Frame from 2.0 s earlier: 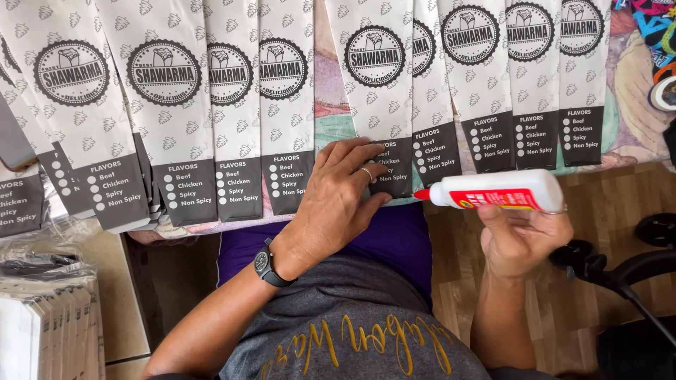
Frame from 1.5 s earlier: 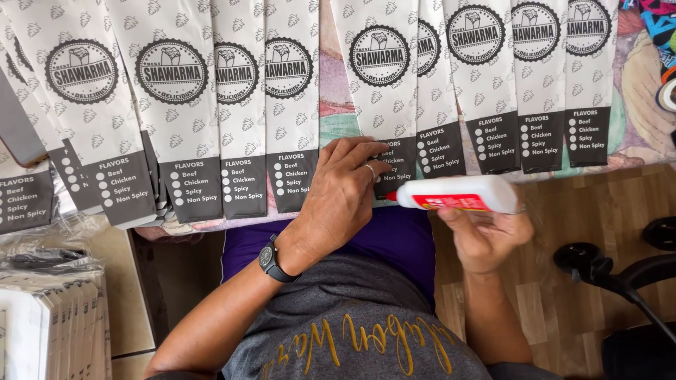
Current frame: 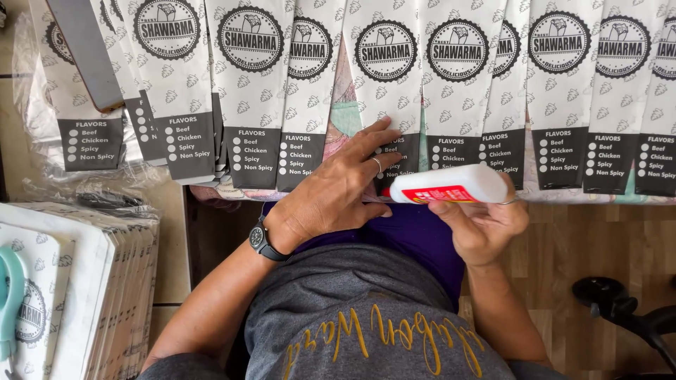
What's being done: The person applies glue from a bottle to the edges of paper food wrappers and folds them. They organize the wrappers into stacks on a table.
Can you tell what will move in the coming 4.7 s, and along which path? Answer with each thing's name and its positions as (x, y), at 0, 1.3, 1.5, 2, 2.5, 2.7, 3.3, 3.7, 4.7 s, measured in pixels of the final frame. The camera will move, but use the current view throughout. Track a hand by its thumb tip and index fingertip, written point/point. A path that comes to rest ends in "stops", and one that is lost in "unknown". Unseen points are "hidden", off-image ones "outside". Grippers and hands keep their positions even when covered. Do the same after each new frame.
white glue bottle with red cap: (446, 187) (519, 190) (495, 186) (415, 173) (397, 170) (426, 171) (422, 176) (427, 169) (303, 166)
shawarma paper wrapper: (307, 87) (307, 85) (311, 84) (328, 87) (329, 87) (331, 89) (332, 87) (336, 81) (336, 81)
shawarma paper wrapper: (251, 79) (251, 79) (251, 79) (251, 79) (251, 79) (251, 79) (251, 79) (252, 82) (279, 84)
left hand: (388, 214)/(401, 156) (301, 150)/(317, 143) (296, 167)/(318, 147) (334, 196)/(337, 157) (325, 192)/(336, 157) (323, 187)/(337, 158) (300, 185)/(336, 156) (265, 154)/(273, 139) (266, 201)/(273, 145)
right hand: (438, 201)/(468, 180) (510, 197)/(556, 171) (495, 195)/(538, 166) (410, 188)/(438, 164) (391, 186)/(415, 161) (419, 188)/(451, 160) (417, 187)/(444, 163) (426, 185)/(459, 161) (301, 183)/(319, 159)

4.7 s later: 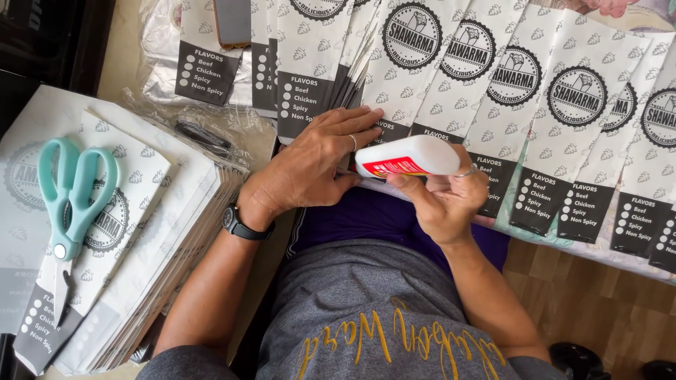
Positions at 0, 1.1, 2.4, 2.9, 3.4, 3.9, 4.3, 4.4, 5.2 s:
white glue bottle with red cap: (406, 158) (455, 175) outside outside stops
shawarma paper wrapper: (399, 74) (403, 74) (429, 67) (444, 79) stops
left hand: (353, 181)/(384, 130) (341, 171)/(385, 128) (440, 112)/(428, 115) (661, 242)/(627, 226) outside outside outside outside outside
right hand: (397, 175)/(425, 157) (450, 187)/(479, 167) outside outside outside outside outside outside outside

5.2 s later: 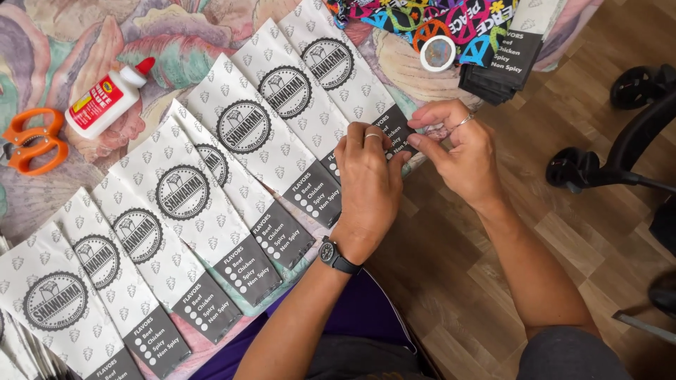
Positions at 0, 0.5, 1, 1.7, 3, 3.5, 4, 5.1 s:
shawarma paper wrapper: (349, 87) (347, 84) (352, 74) (359, 96) stops
shawarma paper wrapper: (303, 114) (303, 114) (309, 112) (319, 113) (319, 113) (325, 98) (339, 89) (339, 89)
left hand: (405, 157)/(390, 153) (397, 162)/(392, 154) (369, 198)/(361, 181) (370, 196)/(368, 202) (366, 194)/(357, 176) (341, 230)/(327, 206) (333, 231)/(330, 224) (330, 226)/(318, 224)
right hand: (406, 136)/(419, 123) (408, 132)/(419, 116) (400, 151)/(392, 138) (385, 175)/(386, 177) (366, 174)/(382, 156) (375, 168)/(365, 158) (347, 214)/(340, 206) (339, 192)/(346, 186)

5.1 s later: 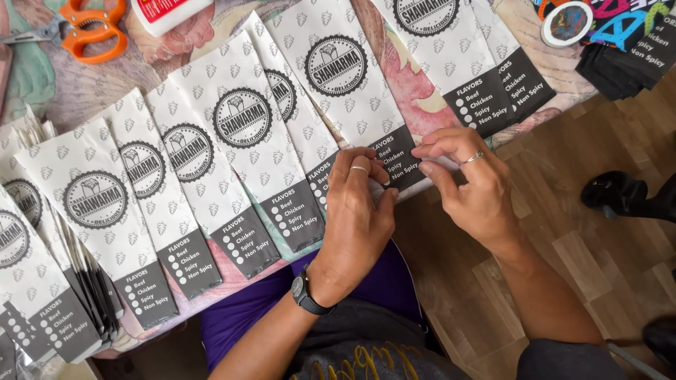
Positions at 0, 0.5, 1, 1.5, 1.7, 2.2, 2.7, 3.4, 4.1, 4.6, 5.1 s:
shawarma paper wrapper: (356, 95) (353, 97) (346, 97) (460, 63) stops
shawarma paper wrapper: (302, 127) (302, 127) (302, 127) (323, 112) (326, 111) (333, 109) (332, 109) (330, 107) (377, 78) (392, 72) (392, 72)
shawarma paper wrapper: (257, 146) (257, 146) (257, 146) (257, 146) (257, 146) (257, 146) (257, 146) (257, 146) (272, 134) (313, 118) (314, 119)
left hand: (392, 193)/(383, 187) (394, 193)/(383, 171) (373, 213)/(363, 189) (376, 214)/(371, 193) (371, 214)/(369, 199) (368, 206)/(364, 213) (367, 206)/(355, 204) (363, 203)/(358, 195) (310, 233)/(323, 186) (356, 223)/(352, 204) (357, 217)/(352, 220)
right hand: (417, 159)/(428, 154) (421, 154)/(429, 153) (404, 184)/(394, 168) (400, 192)/(394, 176) (389, 199)/(385, 189) (391, 188)/(395, 190) (380, 181)/(389, 172) (376, 184)/(387, 175) (435, 154)/(421, 137) (380, 209)/(373, 194) (380, 200)/(381, 201)

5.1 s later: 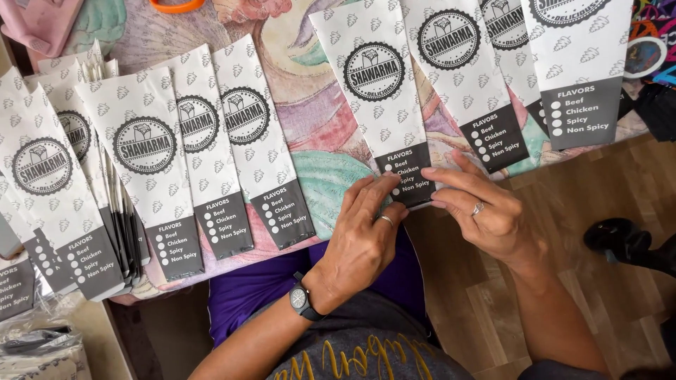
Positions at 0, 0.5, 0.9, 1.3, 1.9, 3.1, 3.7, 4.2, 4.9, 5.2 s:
shawarma paper wrapper: (384, 103) (389, 100) (387, 103) (382, 107) (391, 103) (460, 86) stops
shawarma paper wrapper: (260, 148) (260, 148) (260, 148) (260, 148) (260, 137) (357, 111) (356, 112) (351, 116) (348, 118) (423, 83)
shawarma paper wrapper: (210, 158) (210, 158) (210, 158) (210, 158) (210, 158) (210, 158) (210, 158) (210, 158) (210, 152) (294, 123)
left hand: (406, 206)/(399, 208) (405, 204)/(395, 196) (414, 201)/(398, 185) (397, 206)/(397, 183) (309, 214)/(323, 171) (378, 209)/(373, 215) (378, 212)/(368, 204) (367, 209)/(370, 194) (282, 203)/(250, 172) (388, 200)/(342, 152)
right hand: (429, 195)/(430, 195) (416, 188)/(435, 177) (427, 182)/(435, 179) (410, 189)/(430, 172) (417, 195)/(406, 173) (403, 201)/(406, 203) (395, 193)/(404, 184) (410, 188)/(401, 186) (392, 207)/(373, 198) (455, 179)/(438, 162)

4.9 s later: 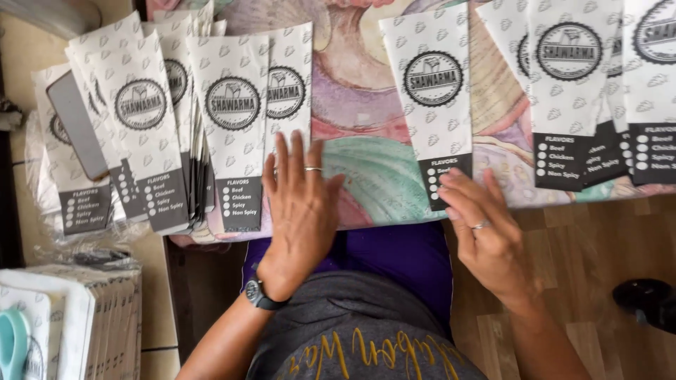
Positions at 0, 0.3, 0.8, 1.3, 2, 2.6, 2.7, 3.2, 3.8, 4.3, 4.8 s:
shawarma paper wrapper: (437, 111) (517, 91) (539, 90) stops
shawarma paper wrapper: (288, 121) (372, 110) (414, 112) (411, 112) (412, 116) (409, 115) (406, 116) (406, 114) (495, 93) stops
shawarma paper wrapper: (236, 135) (236, 135) (236, 135) (236, 135) (236, 135) (236, 135) (236, 135) (234, 135) (395, 117) (382, 117) (398, 118)
left hand: (347, 181)/(326, 145) (449, 198)/(415, 144) (416, 216)/(422, 195) (411, 213)/(410, 210) (405, 211)/(399, 200) (399, 212)/(408, 190) (395, 213)/(408, 190) (315, 190)/(288, 166) (416, 209)/(395, 161) (381, 225)/(390, 201) (396, 220)/(394, 216)
right hand: (458, 204)/(442, 191) (524, 190)/(512, 170) (444, 216)/(444, 199) (447, 205)/(445, 205) (450, 192)/(447, 189) (442, 194)/(441, 186) (423, 198)/(440, 187) (426, 212)/(410, 194) (443, 213)/(438, 194) (406, 223)/(411, 202) (424, 217)/(423, 212)

